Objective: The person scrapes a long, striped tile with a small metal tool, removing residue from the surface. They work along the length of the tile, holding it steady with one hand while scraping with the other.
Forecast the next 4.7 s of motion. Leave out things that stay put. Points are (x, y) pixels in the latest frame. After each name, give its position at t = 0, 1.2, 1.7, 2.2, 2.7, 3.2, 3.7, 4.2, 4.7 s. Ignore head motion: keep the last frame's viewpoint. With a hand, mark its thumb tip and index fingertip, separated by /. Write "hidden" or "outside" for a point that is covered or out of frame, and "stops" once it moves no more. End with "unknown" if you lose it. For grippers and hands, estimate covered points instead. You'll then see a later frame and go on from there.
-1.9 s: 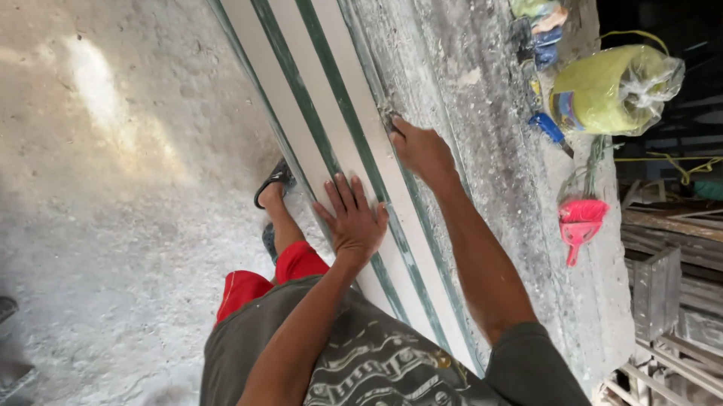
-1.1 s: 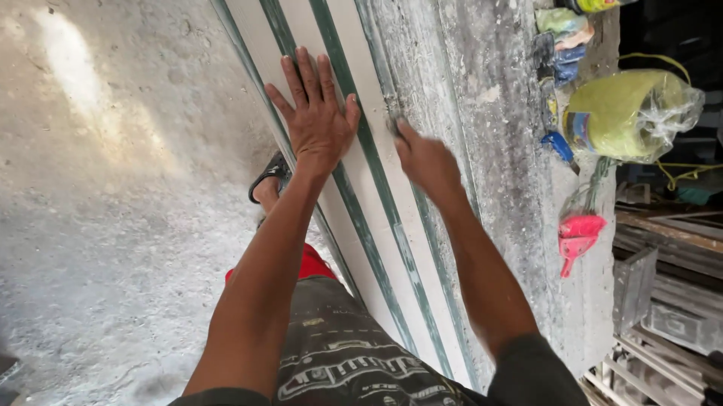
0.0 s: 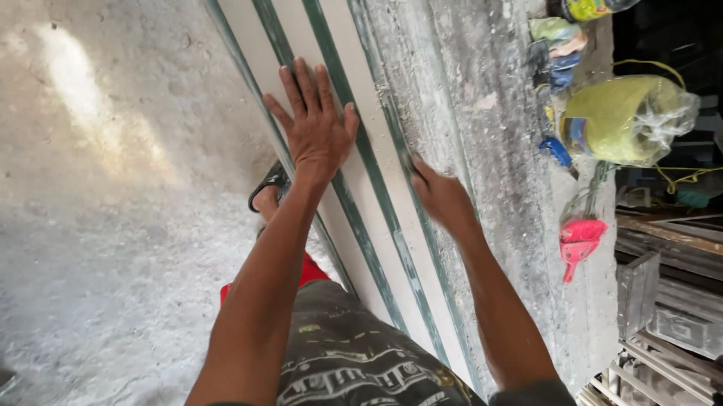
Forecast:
small metal scraper: (411, 165) (384, 75) (382, 79) (387, 110) (395, 120) (399, 93) (369, 40) (355, 19) outside
left hand: (352, 101)/(319, 62) (354, 100)/(320, 60) (354, 102)/(320, 62) (351, 101)/(320, 63) (351, 100)/(320, 61) (355, 99)/(326, 60) (349, 102)/(323, 65) outside outside
right hand: (416, 173)/(415, 155) (392, 96)/(391, 80) (388, 105)/(389, 89) (397, 125)/(396, 107) (398, 130)/(398, 113) (398, 110)/(398, 96) (372, 62)/(374, 46) (365, 34)/(365, 31) outside

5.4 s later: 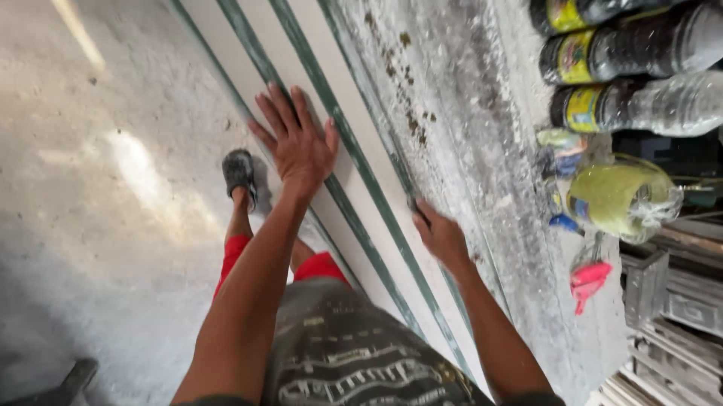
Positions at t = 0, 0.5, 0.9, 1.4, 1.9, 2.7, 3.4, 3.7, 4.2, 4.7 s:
small metal scraper: (416, 208) (399, 168) (398, 175) (382, 137) (368, 99) (389, 130) (352, 77) (343, 53) (348, 66) (367, 97)
left hand: (329, 116)/(293, 84) (329, 116)/(293, 84) (329, 116)/(292, 84) (330, 119)/(294, 87) (328, 118)/(293, 84) (315, 75)/(272, 38) (310, 69)/(266, 31) (311, 68)/(268, 29) (311, 70)/(267, 32) (313, 74)/(270, 36)
right hand: (415, 214)/(416, 194) (396, 181)/(398, 163) (396, 178)/(398, 160) (383, 153)/(386, 132) (369, 119)/(373, 100) (389, 137)/(392, 123) (356, 94)/(359, 78) (349, 76)/(354, 57) (353, 88)/(356, 70) (363, 101)/(368, 89)

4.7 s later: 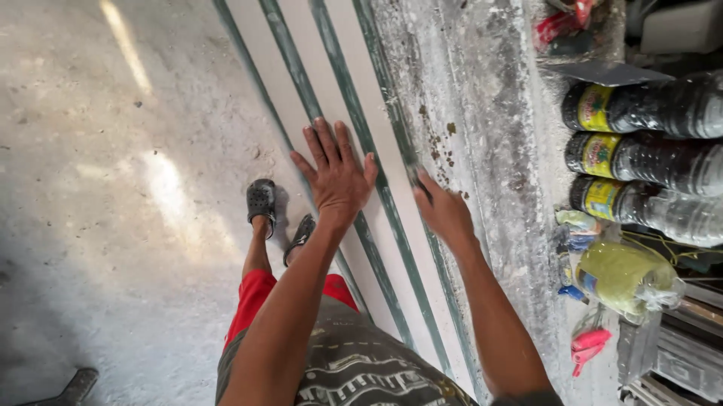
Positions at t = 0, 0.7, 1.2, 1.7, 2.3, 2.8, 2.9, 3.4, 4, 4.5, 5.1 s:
small metal scraper: (416, 179) (393, 100) (388, 91) (365, 45) (402, 124) (388, 94) (395, 109) (382, 62) outside outside outside
left hand: (369, 153)/(338, 122) (368, 150)/(339, 120) (368, 151)/(338, 120) (369, 153)/(337, 122) (369, 152)/(340, 122) (371, 164)/(343, 131) (374, 169)/(346, 134) outside outside outside outside
right hand: (414, 186)/(416, 170) (393, 120)/(396, 101) (385, 111)/(389, 92) (369, 69)/(374, 51) (398, 133)/(401, 118) (386, 100)/(390, 87) (391, 110)/(394, 97) (377, 65)/(382, 55) outside outside outside

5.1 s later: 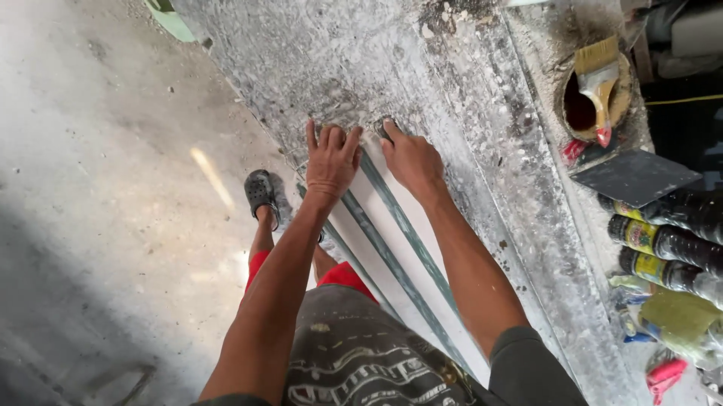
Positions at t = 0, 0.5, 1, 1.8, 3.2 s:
small metal scraper: (383, 129) (388, 137) (398, 150) (462, 232) (314, 160)
left hand: (356, 143)/(357, 134) (354, 143)/(352, 131) (354, 141)/(351, 128) (356, 138)/(352, 128) (221, 141)/(188, 115)
right hand: (386, 150)/(387, 131) (392, 155)/(392, 138) (403, 170)/(403, 156) (457, 242)/(459, 226) (323, 199)/(327, 149)

